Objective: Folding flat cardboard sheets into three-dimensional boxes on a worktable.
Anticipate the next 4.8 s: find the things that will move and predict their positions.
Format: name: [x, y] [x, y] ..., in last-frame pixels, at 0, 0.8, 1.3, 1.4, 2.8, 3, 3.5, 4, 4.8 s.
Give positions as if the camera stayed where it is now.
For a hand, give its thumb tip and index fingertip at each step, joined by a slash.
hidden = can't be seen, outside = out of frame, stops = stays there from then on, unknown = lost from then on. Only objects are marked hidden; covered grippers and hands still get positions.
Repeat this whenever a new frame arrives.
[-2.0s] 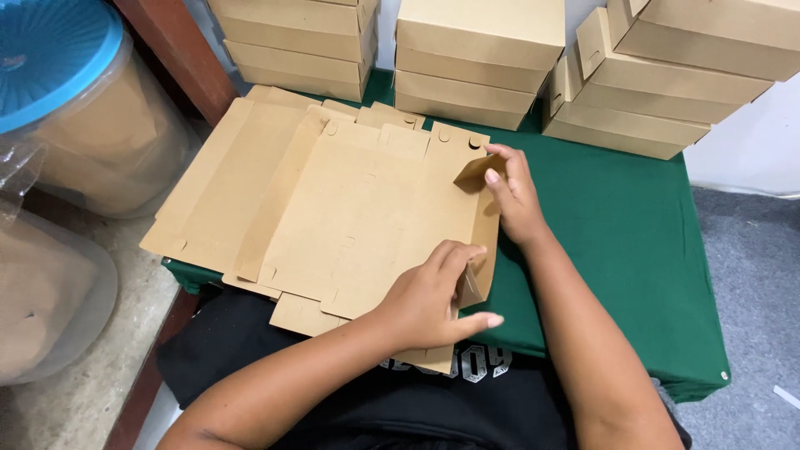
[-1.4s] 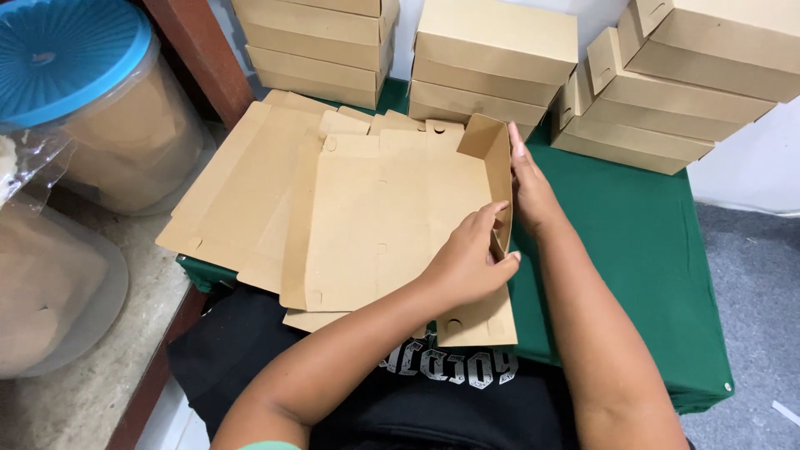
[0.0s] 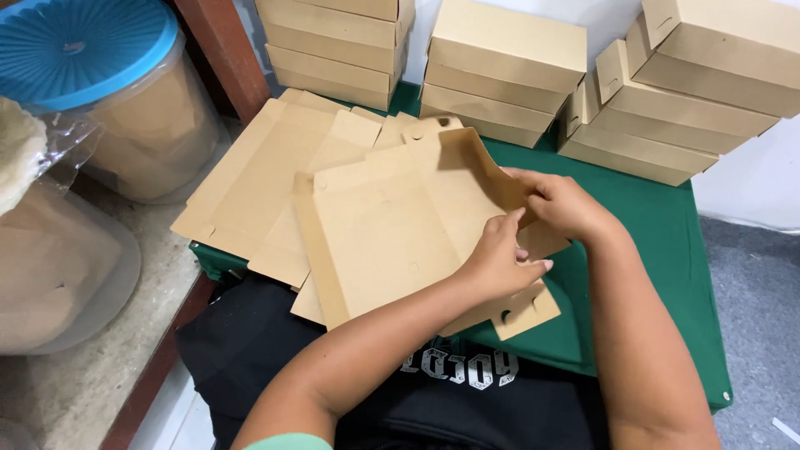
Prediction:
brown cardboard box blank: [419, 231] [395, 222] [402, 219] [401, 219] [421, 207] [422, 201] [420, 205] [408, 203] [405, 204]
left hand: [543, 265]/[518, 211] [488, 169]/[479, 164] [489, 162]/[487, 166] [494, 162]/[494, 164] [511, 222]/[501, 225] [489, 222]/[486, 226] [545, 150]/[515, 136] [491, 158]/[488, 158] [484, 162]/[485, 158]
right hand: [534, 204]/[506, 181] [545, 186]/[550, 207] [526, 203]/[530, 201] [531, 200]/[532, 197] [549, 174]/[546, 167] [529, 180]/[533, 169] [508, 185]/[513, 175] [532, 172]/[529, 175] [524, 183]/[526, 186]

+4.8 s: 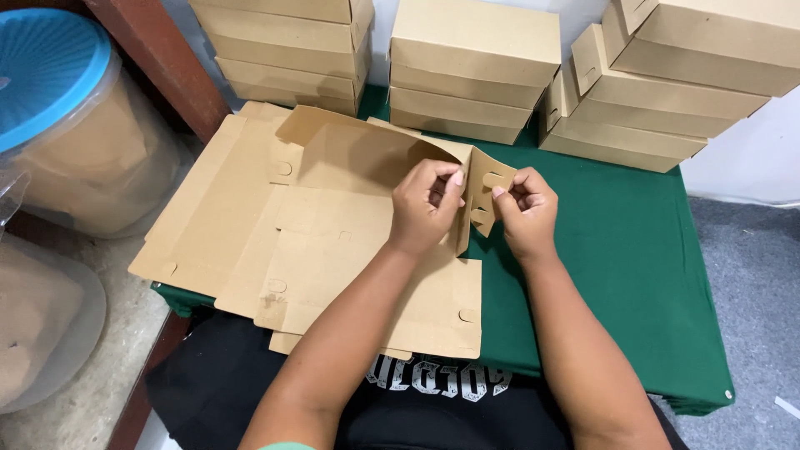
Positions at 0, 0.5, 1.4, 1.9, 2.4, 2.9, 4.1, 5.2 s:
left hand: [453, 174]/[455, 170] [458, 180]/[461, 176] [459, 181]/[460, 177] [456, 180]/[457, 176] [457, 182]/[463, 171] [458, 184]/[465, 174] [466, 202]/[459, 167] [446, 224]/[443, 223]
right hand: [501, 188]/[504, 191] [478, 196]/[483, 195] [479, 194]/[482, 200] [473, 196]/[476, 203] [478, 191]/[480, 195] [475, 192]/[479, 198] [480, 199]/[486, 199] [472, 218]/[477, 219]

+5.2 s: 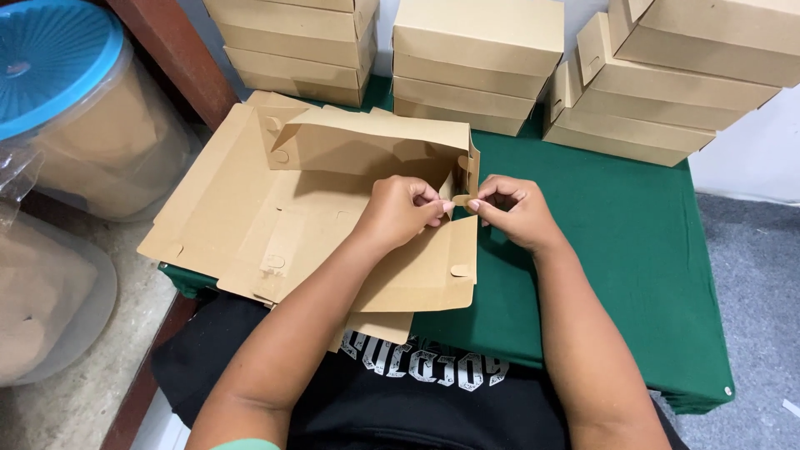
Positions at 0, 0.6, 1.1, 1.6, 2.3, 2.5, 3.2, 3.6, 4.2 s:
brown cardboard box blank: [362, 200] [359, 191] [358, 185] [359, 188] [363, 187] [380, 199] [349, 115] [424, 82] [415, 157]
left hand: [444, 211]/[440, 210] [438, 208]/[434, 209] [441, 214]/[437, 215] [440, 211]/[443, 200] [457, 200]/[449, 193] [480, 233]/[475, 201] [449, 132]/[457, 138] [458, 166]/[490, 151] [451, 160]/[446, 131]
right hand: [470, 206]/[475, 207] [460, 214]/[462, 215] [450, 217]/[453, 213] [451, 214]/[452, 211] [484, 181]/[493, 156] [462, 208]/[478, 146] [446, 225]/[451, 171] [601, 151]/[553, 120] [513, 196]/[507, 152]

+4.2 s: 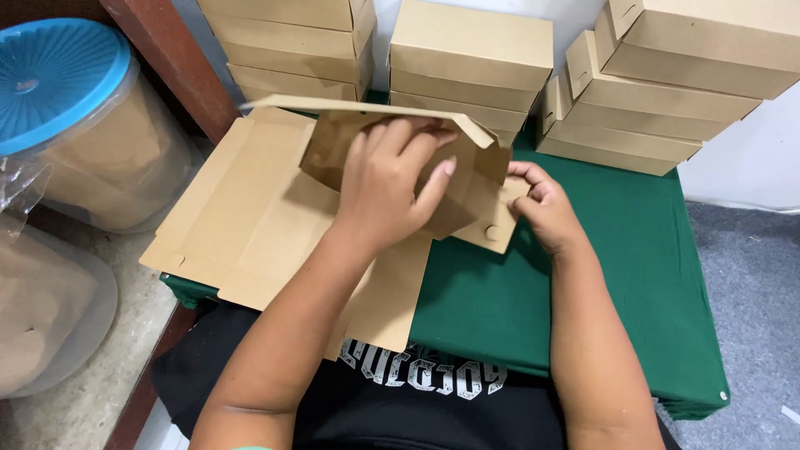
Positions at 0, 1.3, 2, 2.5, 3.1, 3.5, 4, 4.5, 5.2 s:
brown cardboard box blank: [412, 169] [427, 191] [407, 208] [400, 188] [389, 197] [369, 214] [360, 213] [375, 182] [370, 173]
left hand: [447, 172]/[441, 144] [420, 244]/[446, 145] [387, 173]/[381, 175] [435, 173]/[435, 124] [452, 160]/[458, 152] [453, 208]/[448, 205] [452, 258]/[428, 220] [454, 181]/[450, 178] [434, 182]/[430, 178]
right hand: [509, 206]/[501, 164] [501, 198]/[488, 188] [538, 163]/[527, 155] [501, 185]/[498, 171] [473, 217]/[484, 166] [457, 228]/[464, 177] [474, 221]/[470, 197] [504, 187]/[512, 171] [480, 196]/[489, 178]

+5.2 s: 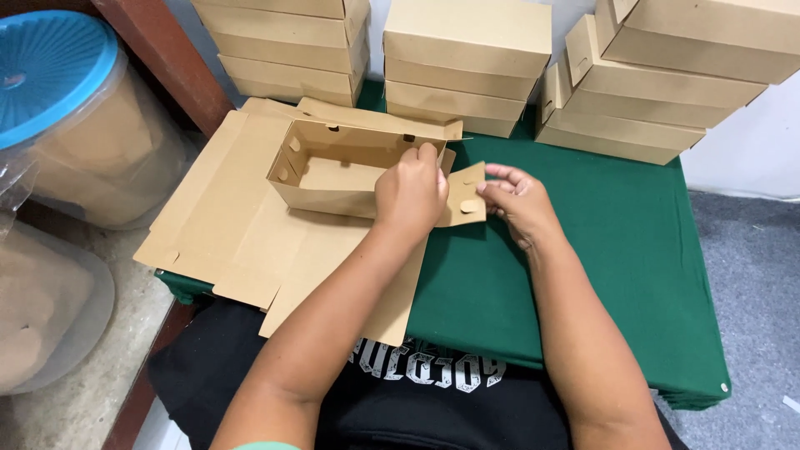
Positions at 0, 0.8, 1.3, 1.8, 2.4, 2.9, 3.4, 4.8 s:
brown cardboard box blank: [365, 165] [361, 166] [349, 161] [385, 156] [381, 159] [381, 158] stops
left hand: [430, 173]/[426, 169] [442, 212]/[420, 203] [423, 188]/[409, 188] [467, 186]/[455, 187] [448, 206]/[438, 188] [453, 209]/[445, 189] [456, 210]/[448, 181] [463, 166]/[450, 145]
right hand: [477, 187]/[487, 169] [472, 192]/[470, 201] [464, 202]/[461, 206] [480, 176]/[476, 183] [464, 193]/[466, 194] [461, 192]/[464, 195] [461, 189]/[462, 192] [474, 174]/[473, 165]

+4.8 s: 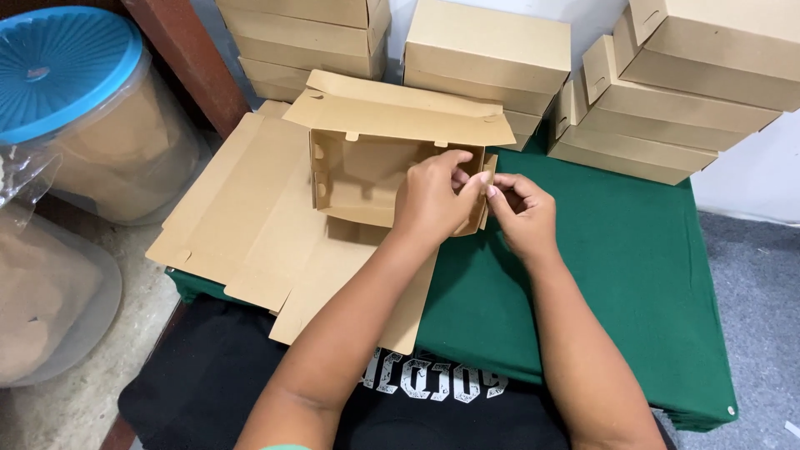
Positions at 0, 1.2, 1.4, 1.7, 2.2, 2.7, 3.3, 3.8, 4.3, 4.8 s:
brown cardboard box blank: [398, 160] [406, 151] [412, 145] [411, 145] [407, 144] [416, 134] [418, 140] [447, 121] [442, 130] [434, 138]
left hand: [481, 177]/[469, 156] [469, 195]/[469, 189] [468, 196]/[468, 192] [465, 195]/[466, 195] [474, 200]/[478, 180] [472, 212]/[475, 194] [485, 231]/[483, 209] [487, 232]/[488, 214] [541, 160]/[525, 148] [509, 175]/[505, 183]
right hand: [490, 185]/[489, 176] [491, 200]/[493, 189] [493, 194]/[495, 192] [486, 195]/[491, 197] [484, 194]/[486, 192] [551, 169]/[526, 158] [538, 166]/[518, 165] [540, 166]/[535, 175] [540, 158]/[531, 149] [536, 176]/[533, 160]

